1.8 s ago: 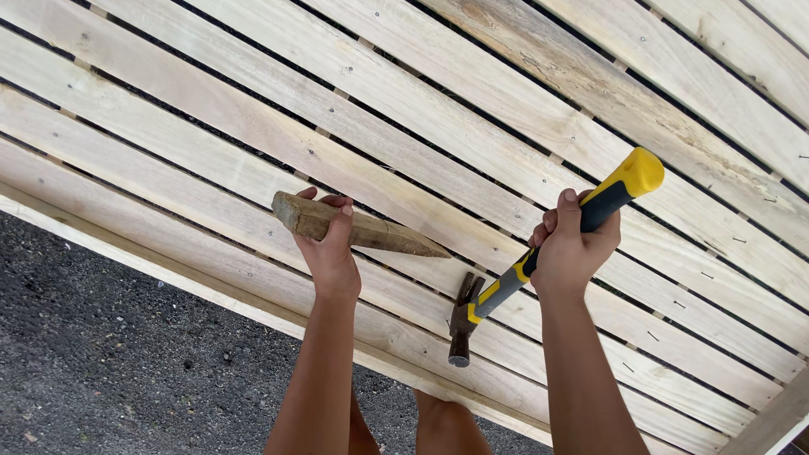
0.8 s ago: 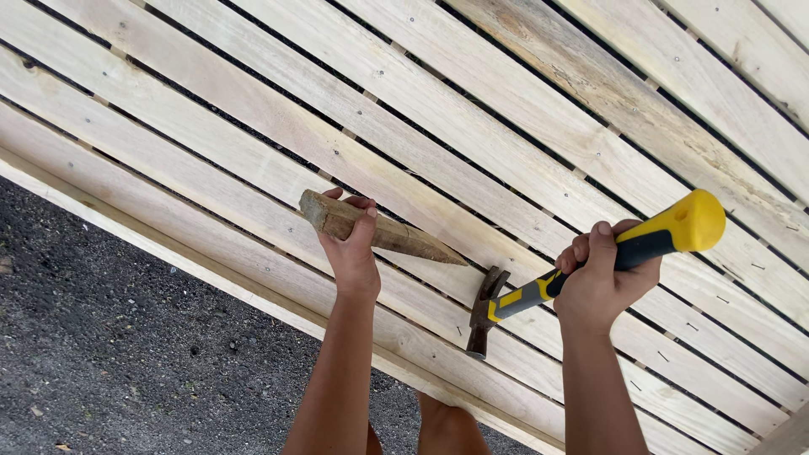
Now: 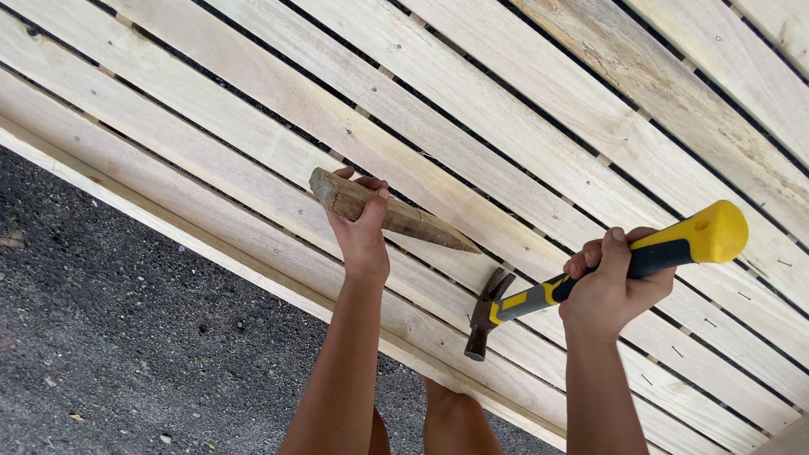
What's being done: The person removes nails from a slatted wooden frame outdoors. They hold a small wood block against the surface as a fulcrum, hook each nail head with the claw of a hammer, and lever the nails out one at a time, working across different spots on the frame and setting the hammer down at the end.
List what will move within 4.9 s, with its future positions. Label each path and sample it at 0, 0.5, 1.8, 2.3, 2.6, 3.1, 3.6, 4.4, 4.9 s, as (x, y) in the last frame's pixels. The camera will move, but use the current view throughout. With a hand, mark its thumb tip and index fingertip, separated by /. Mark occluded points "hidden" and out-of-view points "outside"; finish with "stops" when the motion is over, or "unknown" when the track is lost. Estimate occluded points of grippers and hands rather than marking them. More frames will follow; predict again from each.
claw hammer with yellow and black handle: (559, 289) (567, 259) (608, 357) (621, 286) (596, 206) (561, 194) (564, 188) (564, 211) (570, 222)
tapered wooden block: (387, 214) (386, 214) (389, 149) stops
left hand: (382, 194)/(351, 172) (381, 191)/(348, 170) (620, 412)/(583, 371) (403, 275)/(352, 278) (413, 264)/(388, 238) (403, 256)/(380, 233) stops
right hand: (613, 235)/(625, 246) (625, 182)/(632, 193) (602, 314)/(580, 315) (553, 254)/(576, 252) (553, 210)/(569, 185) (534, 211)/(553, 182) (537, 202)/(553, 180) (531, 213)/(546, 200) (523, 204)/(546, 205)

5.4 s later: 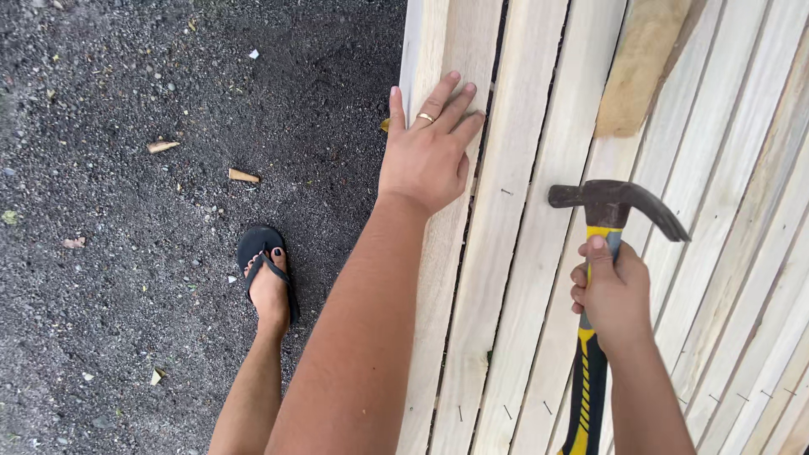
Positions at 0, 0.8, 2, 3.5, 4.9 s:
claw hammer with yellow and black handle: (597, 284) (532, 304) (429, 318) (329, 294) (255, 396)
tapered wooden block: (648, 51) (648, 51) (601, 97) (502, 258) (519, 182)
left hand: (454, 151)/(475, 115) (438, 172)/(460, 137) (593, 75)/outside (456, 270)/(497, 221) (504, 182)/(534, 123)
right hand: (594, 236)/(580, 256) (538, 261)/(531, 273) (464, 306)/(456, 310) (474, 360)/(541, 384) (321, 414)/(313, 409)

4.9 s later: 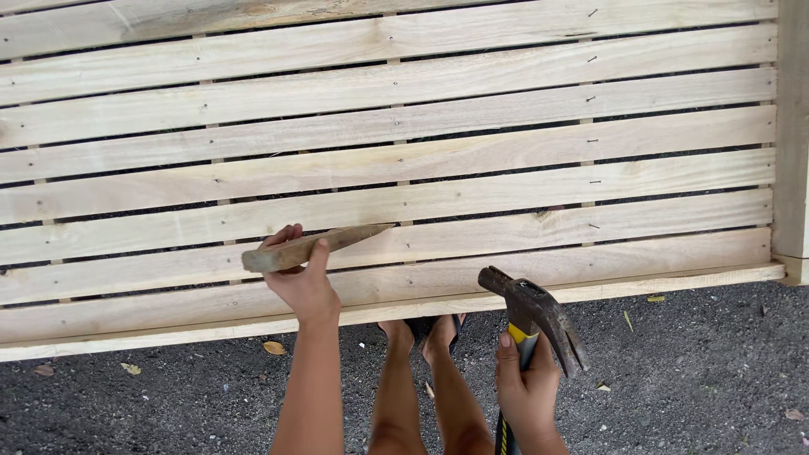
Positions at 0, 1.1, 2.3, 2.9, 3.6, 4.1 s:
claw hammer with yellow and black handle: (522, 354) (462, 307) (437, 307) (421, 235) (414, 313) (414, 313)
tapered wooden block: (316, 246) (295, 233) (292, 225) (298, 215) (250, 253) (250, 253)
left hand: (324, 240)/(283, 230) (266, 218)/(253, 227) (235, 221)/(250, 239) (249, 223)/(277, 241) (153, 194)/outside unknown
right hand: (504, 336)/(509, 334) (436, 283)/(443, 271) (424, 273)/(439, 270) (398, 207)/(420, 193) (318, 191)/outside unknown

